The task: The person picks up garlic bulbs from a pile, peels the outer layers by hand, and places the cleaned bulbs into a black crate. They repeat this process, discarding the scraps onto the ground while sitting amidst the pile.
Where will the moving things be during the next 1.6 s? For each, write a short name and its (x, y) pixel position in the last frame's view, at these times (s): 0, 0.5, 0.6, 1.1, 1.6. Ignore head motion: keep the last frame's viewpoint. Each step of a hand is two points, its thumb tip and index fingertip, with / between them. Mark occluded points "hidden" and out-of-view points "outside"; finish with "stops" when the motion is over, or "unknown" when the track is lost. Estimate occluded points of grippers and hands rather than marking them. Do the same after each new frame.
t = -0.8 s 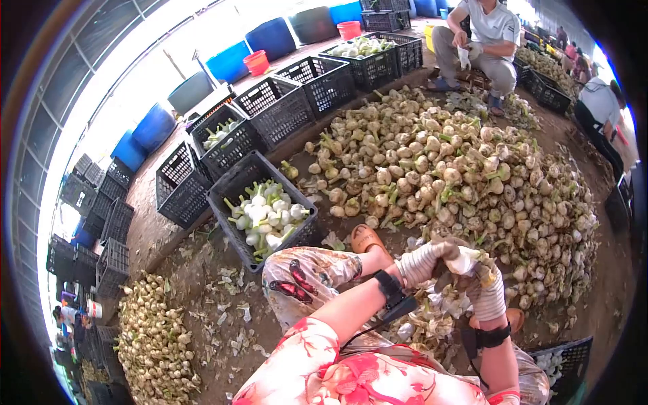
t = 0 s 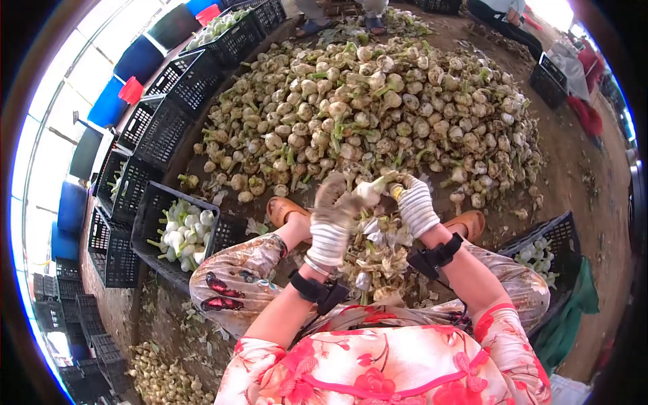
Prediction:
garlic bulb with green stem: (370, 192) (360, 203) stops
left hand: (354, 199)/(346, 179) (366, 209)/(362, 199) (367, 214)/(363, 204) (354, 201)/(354, 193) (343, 192)/(349, 187)
right hand: (387, 185)/(383, 179) (392, 210)/(381, 197) (394, 208)/(384, 197) (367, 208)/(369, 200) (377, 208)/(380, 211)

